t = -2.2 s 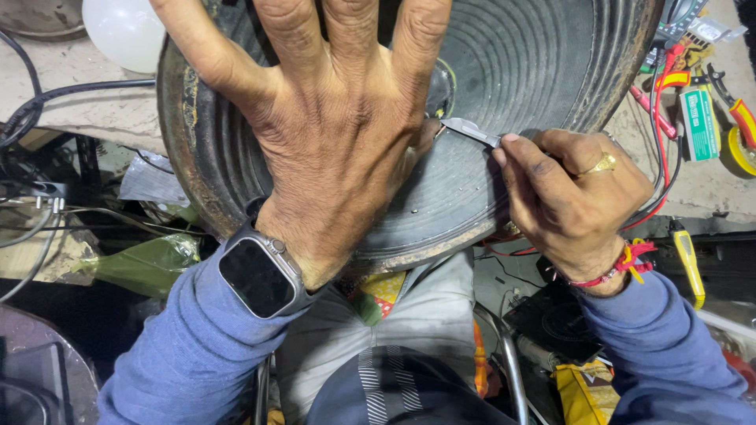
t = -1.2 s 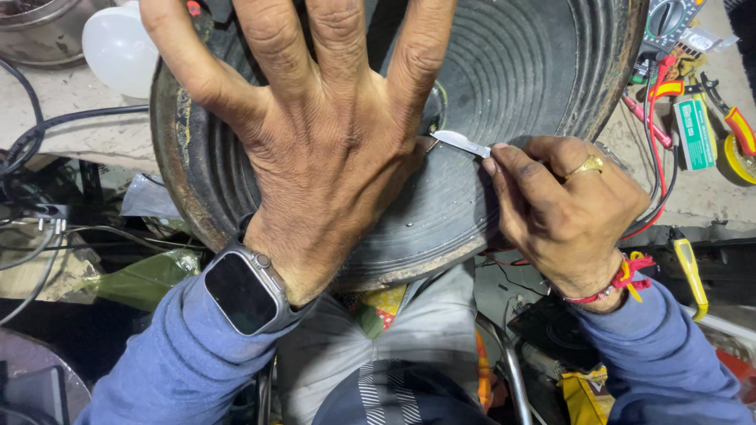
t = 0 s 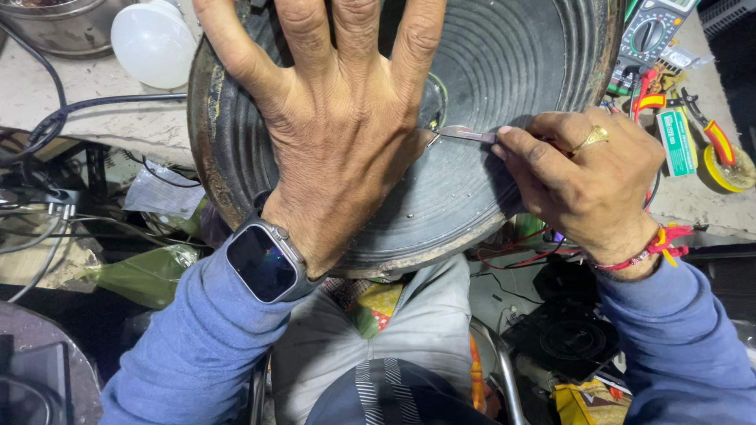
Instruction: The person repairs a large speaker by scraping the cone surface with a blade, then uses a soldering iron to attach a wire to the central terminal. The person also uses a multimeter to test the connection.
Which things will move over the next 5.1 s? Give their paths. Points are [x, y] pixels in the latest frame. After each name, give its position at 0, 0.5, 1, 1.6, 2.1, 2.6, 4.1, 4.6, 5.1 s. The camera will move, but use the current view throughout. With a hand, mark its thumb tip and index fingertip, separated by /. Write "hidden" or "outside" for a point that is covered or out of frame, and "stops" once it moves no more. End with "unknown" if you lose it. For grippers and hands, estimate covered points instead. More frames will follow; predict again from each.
large black speaker: [404, 94] [408, 95] [405, 95] [403, 93] [407, 95] [408, 96] [432, 115] [429, 108] [424, 107]
steel scalpel blade: [465, 135] [467, 134] [466, 134] [464, 145] [467, 143] [468, 143] [570, 212] [610, 222] [650, 202]
red-handled pointed tool: hidden [557, 149] hidden hidden hidden hidden hidden hidden [663, 245]
left hand: [352, 77]/outside [356, 61]/outside [354, 66]/outside [355, 61]/outside [359, 51]/outside [363, 61]/outside [422, 146]/outside [404, 146]/outside [406, 146]/outside
right hand: [502, 148]/[505, 133] [503, 148]/[504, 134] [507, 148]/[513, 137] [498, 160]/[513, 162] [500, 155]/[514, 156] [503, 151]/[519, 155] [582, 235]/[587, 228] [629, 246]/[638, 232] [647, 222]/[670, 223]

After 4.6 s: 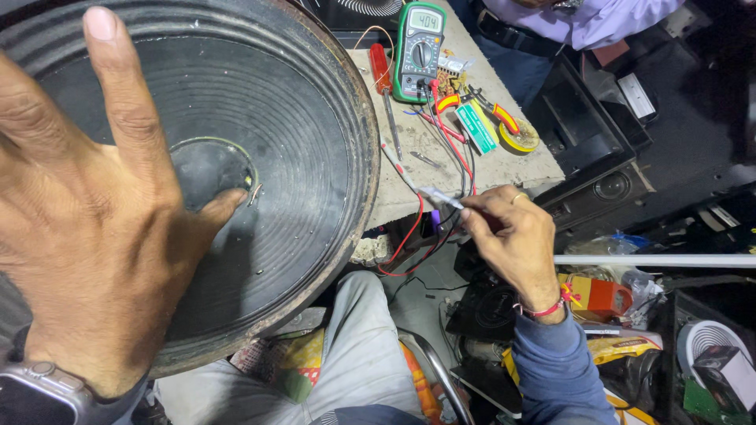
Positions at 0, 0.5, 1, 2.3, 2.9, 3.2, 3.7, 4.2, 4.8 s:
large black speaker: [203, 179] [200, 180] [192, 184] [159, 202] [159, 203] [161, 201] [167, 198] [193, 180] [196, 173]
steel scalpel blade: [444, 198] [468, 168] hidden hidden hidden hidden hidden hidden [419, 153]
red-handled pointed tool: hidden [493, 198] [459, 168] [428, 164] stops
left hand: [216, 217]/[88, 77] [218, 216]/[84, 77] [222, 219]/[93, 68] [138, 179]/[103, 95] [182, 219]/[145, 165] [202, 216]/[165, 176] [174, 236]/[121, 210] [247, 244]/[235, 199] [274, 261]/[225, 209]
right hand: [466, 211]/[466, 197] [473, 185]/[488, 178] [443, 159]/[451, 158] [352, 223]/[365, 186] [347, 227]/[360, 186] [346, 226]/[358, 188] [349, 222]/[362, 184] [356, 230]/[364, 195] [344, 241]/[356, 207]

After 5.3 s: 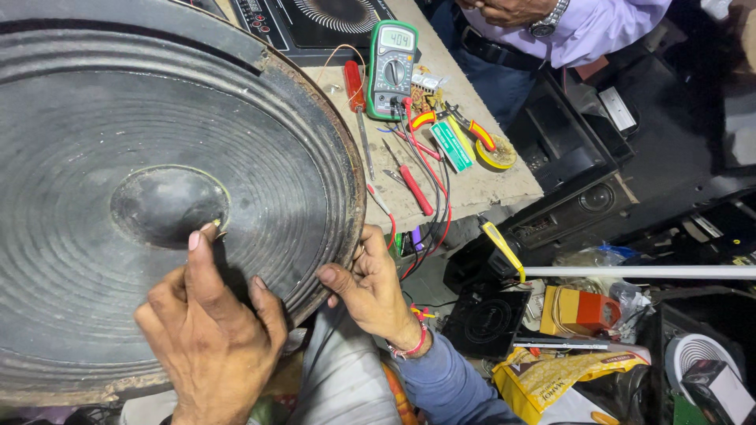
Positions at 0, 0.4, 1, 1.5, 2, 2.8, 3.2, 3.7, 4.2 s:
large black speaker: [170, 207] [170, 207] [177, 205] [180, 215] [194, 229] stops
slim pink screwdriver: [421, 145] [421, 145] [421, 145] [421, 145] [472, 144] [552, 142] [562, 149] [543, 149] [544, 156]
left hand: [252, 283]/[193, 234] [259, 278]/[196, 227] [257, 272]/[224, 222] [267, 279]/[220, 234] [278, 276]/[204, 258] [288, 288]/[210, 270] [249, 332]/[181, 313] stops
right hand: [326, 269]/[339, 234] [326, 270]/[340, 235] [327, 271]/[337, 240] [456, 197]/[465, 192] [432, 146]/[428, 138] [609, 144]/[586, 150] [542, 145]/[553, 143] [517, 150]/[528, 150] [518, 152]/[528, 153]

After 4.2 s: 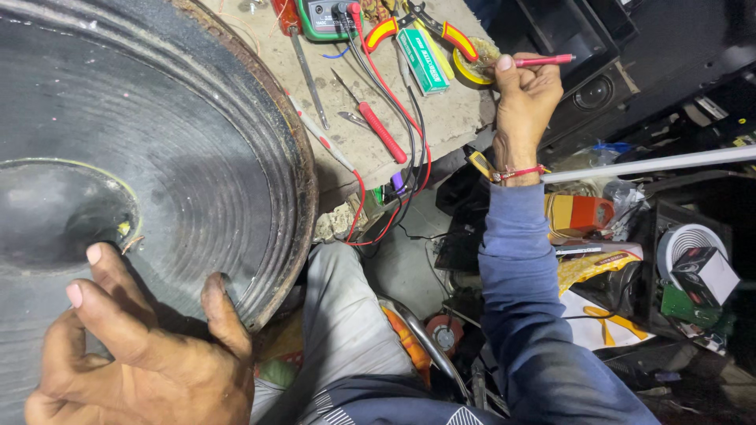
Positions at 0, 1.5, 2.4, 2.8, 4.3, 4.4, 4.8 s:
slim pink screwdriver: [535, 61] [320, 242] [196, 251] [177, 250] hidden hidden hidden
left hand: [200, 319]/[88, 319] [231, 269]/[108, 284] [206, 272]/[87, 300] [205, 274]/[82, 298] [220, 273]/[120, 234] [231, 277]/[146, 232] [222, 275]/[147, 236]
right hand: [504, 59]/[515, 60] [337, 229]/[343, 212] [220, 240]/[213, 231] [232, 254]/[203, 251] outside unknown

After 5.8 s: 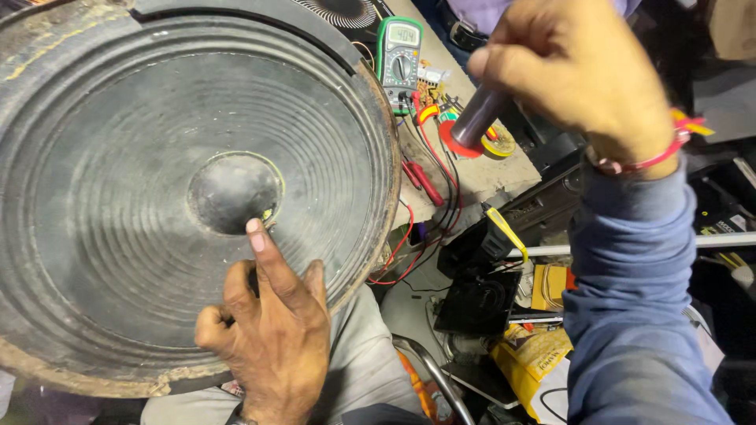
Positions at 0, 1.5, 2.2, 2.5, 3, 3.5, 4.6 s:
red solder wire spool: [477, 114] [416, 163] [414, 147] stops
yellow soldering iron: [502, 227] [502, 227] [502, 227] [505, 209] [539, 189] [518, 173] [511, 172]
left hand: [311, 265]/[249, 237] [312, 259]/[249, 234] [305, 267]/[244, 249] [307, 264]/[246, 246] [300, 279]/[244, 253] [303, 279]/[238, 256] [303, 271]/[239, 246]
right hand: [486, 64]/[505, 83] [402, 143]/[427, 142] [518, 227]/[483, 232] [520, 207]/[509, 207] [555, 201]/[545, 196] [529, 177]/[523, 182] [525, 174]/[520, 178]

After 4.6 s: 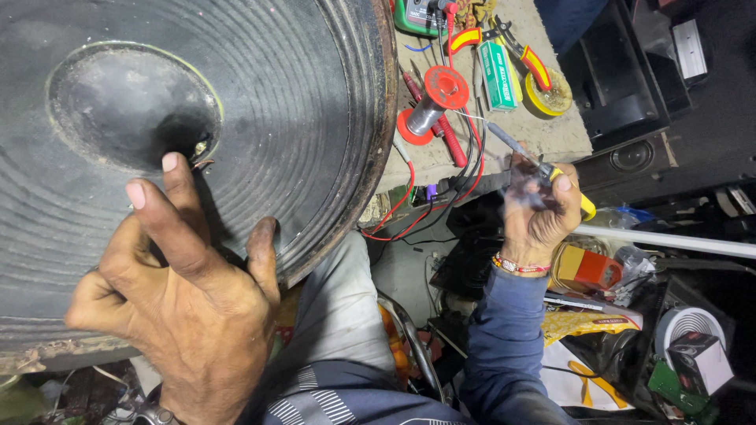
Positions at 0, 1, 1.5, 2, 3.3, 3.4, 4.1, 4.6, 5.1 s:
yellow soldering iron: [549, 174] [544, 171] [557, 196] [425, 196] [388, 190] stops
left hand: [258, 243]/[141, 213] [262, 232]/[136, 208] [284, 220]/[169, 194] [288, 223]/[186, 205] [285, 225]/[180, 217] stops
right hand: [565, 178]/[557, 182] [566, 174]/[556, 177] [578, 209]/[561, 217] [431, 203]/[438, 184] [372, 191]/[392, 167] [371, 191]/[390, 166] [376, 187]/[392, 161] [372, 192]/[388, 165] [369, 190]/[390, 163]

